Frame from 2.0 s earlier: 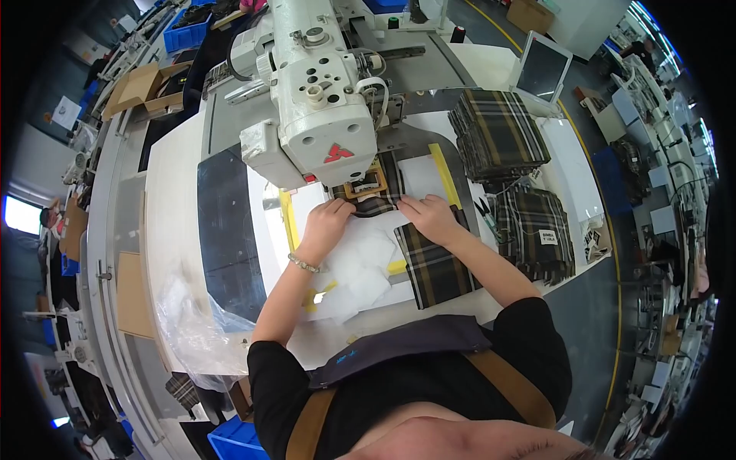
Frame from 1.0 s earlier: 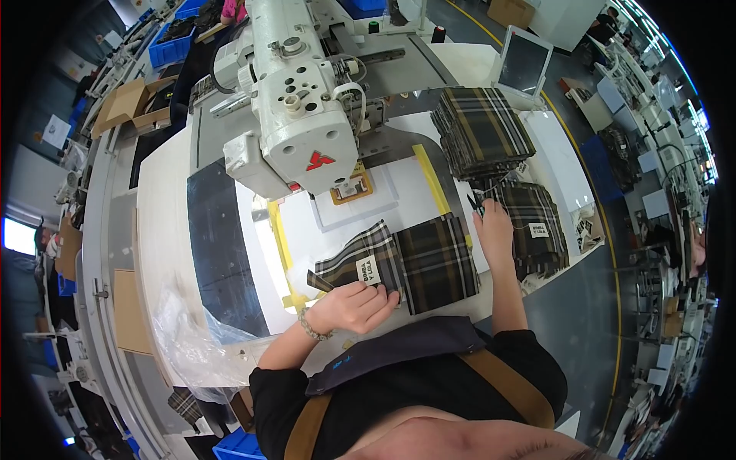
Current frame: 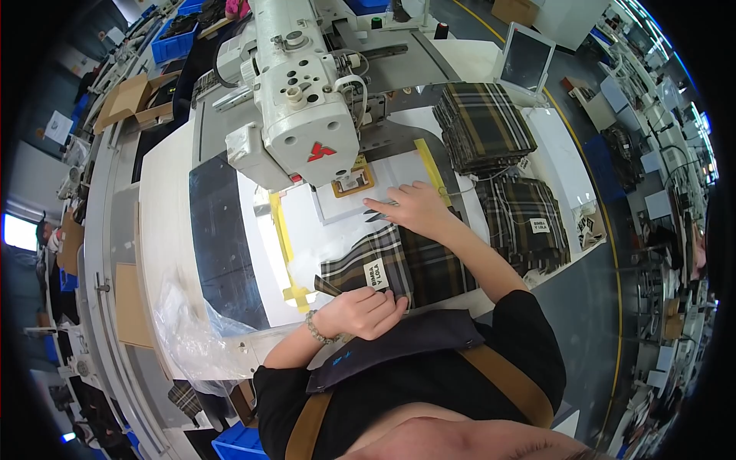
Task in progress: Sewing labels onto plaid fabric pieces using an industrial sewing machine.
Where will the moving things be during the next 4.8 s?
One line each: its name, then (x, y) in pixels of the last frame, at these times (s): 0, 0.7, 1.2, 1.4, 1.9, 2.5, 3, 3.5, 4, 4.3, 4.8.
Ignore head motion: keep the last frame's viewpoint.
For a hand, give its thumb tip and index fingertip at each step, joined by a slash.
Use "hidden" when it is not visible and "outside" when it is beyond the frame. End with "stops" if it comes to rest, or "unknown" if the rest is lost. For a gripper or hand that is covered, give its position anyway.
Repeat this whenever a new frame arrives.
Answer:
plaid fabric piece with white label: (368, 267) (368, 268) (378, 266) (353, 241) (355, 246) (356, 224) (367, 235) (371, 242) (380, 243) (385, 247) (393, 249)
green thread snips: (385, 210) (371, 218) (399, 201) (426, 200) stops
left hand: (393, 301)/(399, 297) (390, 302)/(397, 296) (353, 275)/(355, 271) (316, 229)/(308, 228) (347, 302)/(346, 303) (299, 258)/(289, 235) (320, 249)/(287, 215) (323, 250)/(287, 216) (333, 250)/(301, 215) (313, 252)/(293, 234) (351, 304)/(369, 290)
right hand: (388, 219)/(369, 202) (378, 219)/(362, 216) (396, 201)/(393, 187) (399, 200)/(400, 235) (391, 208)/(351, 239) (398, 251)/(375, 239) (408, 259)/(381, 244) (415, 261)/(387, 243) (423, 260)/(397, 243) (437, 265)/(409, 248) (437, 269)/(411, 251)

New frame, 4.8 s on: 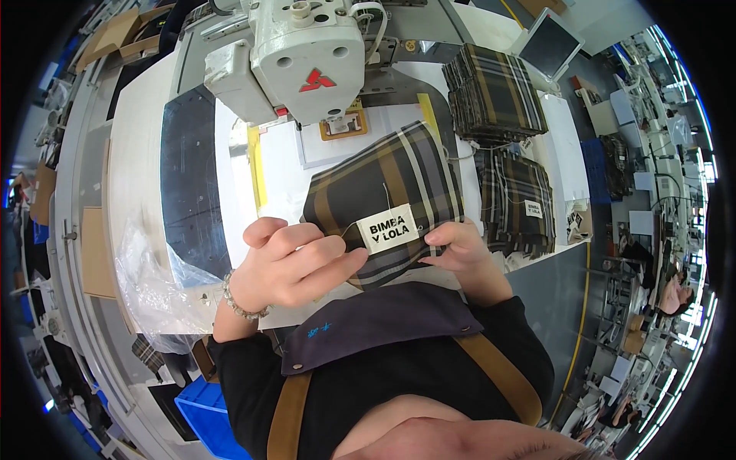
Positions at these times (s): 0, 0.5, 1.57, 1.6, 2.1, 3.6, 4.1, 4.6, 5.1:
plaid fabric piece with white label: (385, 205) (385, 205) (379, 214) (379, 214) (373, 217) (424, 167) (508, 191) (503, 186) (521, 194)
left hand: (330, 263)/(355, 250) (332, 262)/(355, 251) (333, 264)/(358, 254) (333, 264)/(357, 253) (335, 260)/(354, 256) (328, 236)/(343, 242) (314, 212)/(319, 214) (315, 211)/(313, 216) (331, 212)/(331, 207)
right hand: (429, 235)/(403, 211) (428, 238)/(397, 210) (409, 274)/(416, 239) (412, 272)/(414, 239) (429, 241)/(400, 228) (460, 203)/(452, 177) (539, 211)/(559, 195) (535, 207)/(543, 190) (547, 194)/(556, 184)

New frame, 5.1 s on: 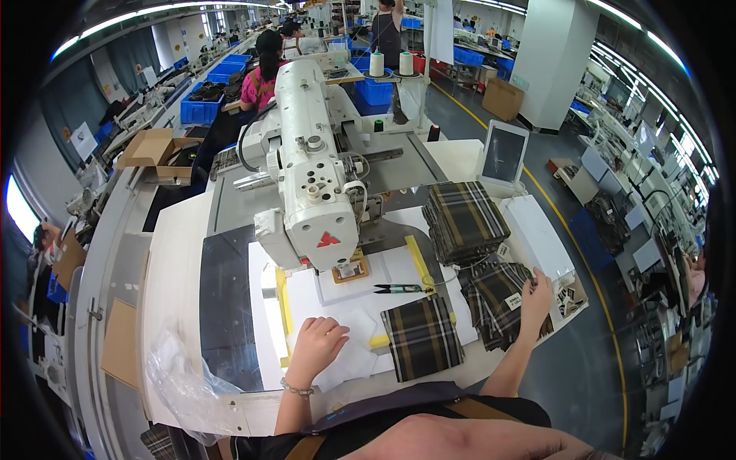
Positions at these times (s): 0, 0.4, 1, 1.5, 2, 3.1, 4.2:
green thread snips: (399, 289) (399, 289) (410, 278) (431, 273) stops
small white backing sheet: hidden hidden hidden hidden hidden (364, 342) (354, 289)
left hand: (346, 338)/(345, 333) (353, 352)/(354, 332) (354, 352)/(354, 334) (351, 354)/(353, 339) (349, 352)/(351, 340) (346, 343)/(360, 325) (351, 294)/(351, 290)
right hand: (529, 284)/(535, 272) (417, 287)/(416, 271) (416, 281)/(416, 277) (437, 275)/(438, 269) (381, 367)/(372, 355) (371, 348)/(372, 344) (363, 292)/(361, 289)

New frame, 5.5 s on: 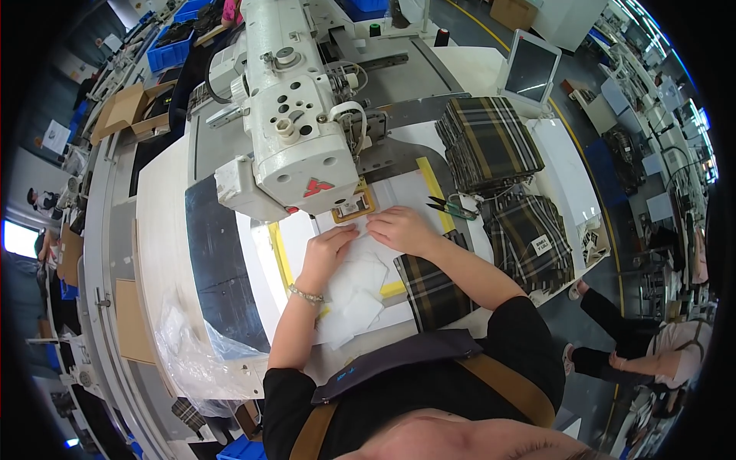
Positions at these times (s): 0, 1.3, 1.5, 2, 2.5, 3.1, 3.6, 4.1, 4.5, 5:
small white backing sheet: (361, 229) (362, 228) (362, 227) (360, 225) (356, 221) (354, 213) (354, 211) (355, 204) stops
left hand: (347, 241)/(355, 234) (352, 238)/(355, 235) (353, 240)/(355, 235) (347, 239)/(353, 233) (349, 240)/(353, 231) (354, 238)/(356, 232) (353, 239)/(356, 232) (360, 235)/(359, 218) (357, 235)/(362, 212) (358, 232)/(365, 211)
right hand: (372, 233)/(375, 229) (375, 233)/(372, 227) (375, 233)/(370, 227) (373, 234)/(371, 226) (367, 241)/(365, 233) stops

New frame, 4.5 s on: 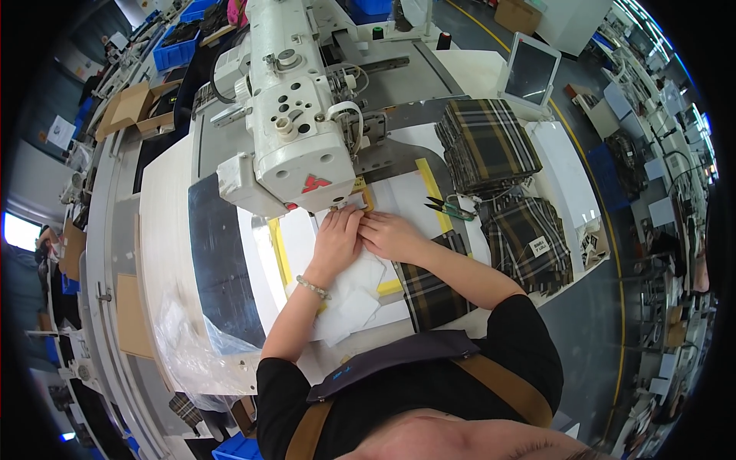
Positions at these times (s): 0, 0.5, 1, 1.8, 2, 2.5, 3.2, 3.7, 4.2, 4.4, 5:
plaid fabric piece without label: (434, 287) (434, 287) (434, 287) (434, 287) (440, 279) (439, 276) (418, 258) (413, 233) (410, 219) (408, 211) (395, 202)
left hand: (356, 234)/(361, 211) (357, 231)/(364, 210) (362, 249)/(377, 215) (412, 322)/(433, 319) (407, 321)/(420, 318) (401, 267)/(399, 263) (377, 265)/(383, 260) (364, 253)/(366, 250) (362, 241)/(368, 237) (362, 236)/(368, 232) (359, 233)/(363, 228)
right hand: (364, 240)/(359, 226) (365, 240)/(361, 229) (421, 247)/(418, 234) (480, 304)/(477, 304) (479, 303)/(478, 308) (464, 286)/(460, 268) (448, 299)/(435, 279) (437, 277)/(429, 259) (436, 262)/(429, 244) (437, 251)/(429, 233) (433, 230)/(423, 213)

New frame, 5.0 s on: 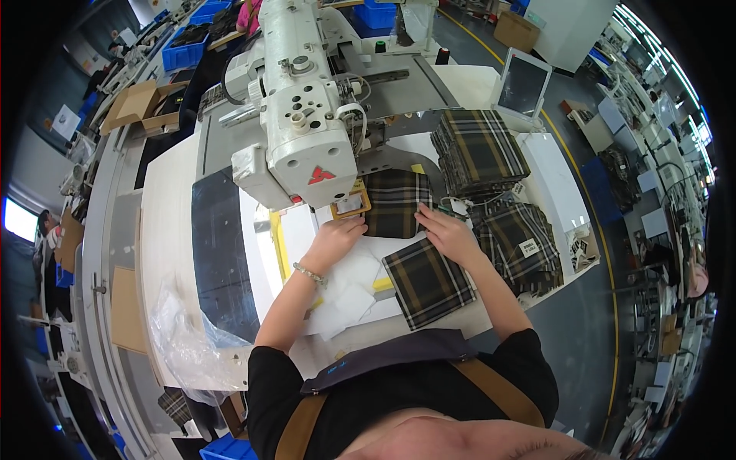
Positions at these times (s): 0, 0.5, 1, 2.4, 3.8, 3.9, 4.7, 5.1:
plaid fabric piece without label: (393, 204) (355, 205) (353, 211) stops
left hand: (357, 233)/(361, 228) (327, 239)/(333, 229) (323, 241)/(329, 233) (320, 239)/(326, 235) stops
right hand: (428, 233)/(419, 216) (397, 216)/(383, 205) (396, 219)/(380, 210) (389, 221)/(380, 217) (392, 218)/(381, 215) (392, 218)/(381, 215) (397, 218)/(383, 216) (400, 215)/(390, 217)

